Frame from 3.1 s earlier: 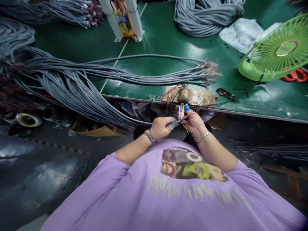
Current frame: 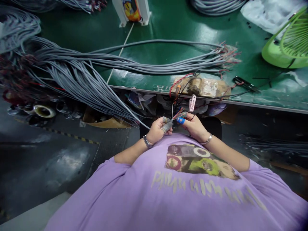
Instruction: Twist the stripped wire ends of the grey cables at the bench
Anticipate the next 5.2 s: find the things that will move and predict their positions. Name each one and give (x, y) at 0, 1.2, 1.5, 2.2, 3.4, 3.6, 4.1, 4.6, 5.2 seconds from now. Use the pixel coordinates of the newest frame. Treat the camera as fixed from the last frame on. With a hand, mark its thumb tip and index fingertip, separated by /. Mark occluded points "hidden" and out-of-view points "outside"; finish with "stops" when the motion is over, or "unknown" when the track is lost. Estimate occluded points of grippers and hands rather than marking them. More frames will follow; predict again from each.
grey cable with stripped wire ends: (148, 128) (142, 123) (142, 123) hidden hidden hidden hidden hidden hidden
grey cable with stripped wire ends: hidden hidden hidden hidden (140, 69) (151, 107) (142, 129) (148, 125) (147, 123)
left hand: (175, 123)/(169, 125) (164, 118)/(162, 118) (164, 118)/(162, 118) (157, 87)/(159, 79) (189, 78)/(190, 79) (188, 126)/(189, 125) (170, 127)/(165, 129) (175, 125)/(169, 129) (175, 129)/(170, 128)
right hand: (177, 119)/(177, 119) (187, 109)/(190, 113) (188, 107)/(189, 112) (190, 108)/(192, 112) (186, 113)/(190, 115) (187, 113)/(193, 117) (178, 127)/(175, 119) (180, 123)/(177, 119) (182, 123)/(181, 119)

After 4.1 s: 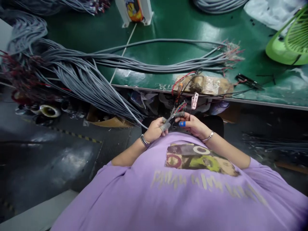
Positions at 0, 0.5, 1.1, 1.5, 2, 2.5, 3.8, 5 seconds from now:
grey cable with stripped wire ends: (144, 126) (150, 123) (150, 121) (153, 118) (151, 121) (150, 122) (141, 112) (151, 115)
left hand: (172, 124)/(167, 127) (177, 123)/(171, 127) (177, 126)/(173, 126) (181, 129)/(181, 127) (176, 120)/(175, 117) (173, 115)/(171, 115) (156, 106)/(159, 115) (175, 133)/(173, 132)
right hand: (180, 125)/(177, 117) (182, 121)/(179, 117) (184, 120)/(183, 117) (186, 120)/(185, 116) (187, 120)/(186, 115) (180, 122)/(181, 122) (181, 122)/(180, 121) (190, 114)/(196, 120)

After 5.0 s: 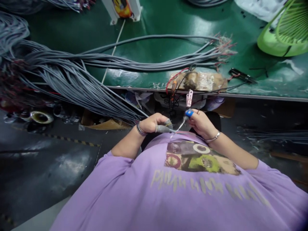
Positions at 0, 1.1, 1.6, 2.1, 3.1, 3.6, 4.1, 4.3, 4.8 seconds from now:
grey cable with stripped wire ends: (146, 116) (151, 108) (152, 110) (151, 110) (147, 114) (152, 115) (152, 116) (152, 116) (149, 118)
left hand: (171, 132)/(170, 132) (181, 112)/(181, 111) (181, 115)/(180, 115) (180, 119)/(179, 119) (174, 119)/(174, 118) (181, 121)/(179, 120) (181, 122)/(179, 121) (181, 121)/(180, 120) (176, 130)/(176, 129)
right hand: (186, 112)/(193, 118) (195, 84)/(184, 99) (193, 84)/(185, 98) (197, 86)/(186, 100) (198, 88)/(186, 103) (192, 86)/(189, 99) (191, 85)/(186, 99) (192, 85)/(187, 99) (197, 85)/(186, 101)

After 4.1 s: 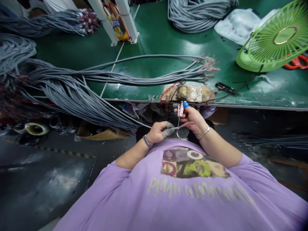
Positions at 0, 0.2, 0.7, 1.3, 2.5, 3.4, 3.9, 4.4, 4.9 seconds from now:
grey cable with stripped wire ends: (147, 126) (148, 126) (145, 128) (147, 126) (144, 131) (142, 132) (141, 131) (145, 127) (147, 126)
left hand: (175, 131)/(174, 130) (175, 130)/(174, 130) (170, 139)/(171, 138) (174, 131)/(173, 129) (170, 134)/(168, 132) (169, 138)/(166, 140) (168, 145)/(166, 146) (172, 130)/(172, 130) (173, 126)/(174, 127)
right hand: (182, 98)/(179, 109) (183, 97)/(179, 109) (187, 98)/(179, 111) (184, 97)/(179, 110) (179, 127)/(184, 130) (181, 136)/(176, 128) (178, 146)/(177, 146) (191, 107)/(188, 118) (184, 103)/(182, 113)

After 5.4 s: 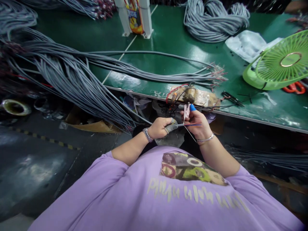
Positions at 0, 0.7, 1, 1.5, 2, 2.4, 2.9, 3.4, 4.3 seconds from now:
grey cable with stripped wire ends: (149, 122) (150, 123) (149, 120) (147, 122) (149, 118) (151, 119) (149, 120) (142, 131) (149, 121)
left hand: (177, 127)/(175, 128) (179, 129)/(172, 131) (178, 132)/(173, 134) (174, 134)/(170, 135) (178, 123)/(175, 124) (180, 124)/(174, 126) (177, 131)/(172, 132) (171, 134)/(166, 136) (180, 123)/(176, 123)
right hand: (189, 102)/(187, 109) (191, 101)/(185, 110) (194, 103)/(187, 115) (196, 104)/(185, 115) (192, 101)/(184, 113) (191, 101)/(183, 109) (194, 105)/(184, 116) (182, 127)/(181, 126) (193, 102)/(189, 114)

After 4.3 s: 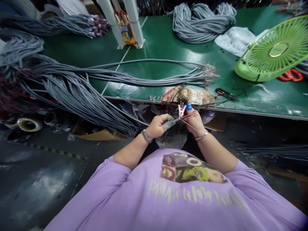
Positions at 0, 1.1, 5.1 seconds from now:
grey cable with stripped wire ends: (146, 124) (140, 133) hidden
left hand: (176, 123)/(173, 124) (165, 133)/(163, 135) unknown
right hand: (186, 102)/(184, 114) (177, 127)/(176, 126) (187, 137)/(188, 141)

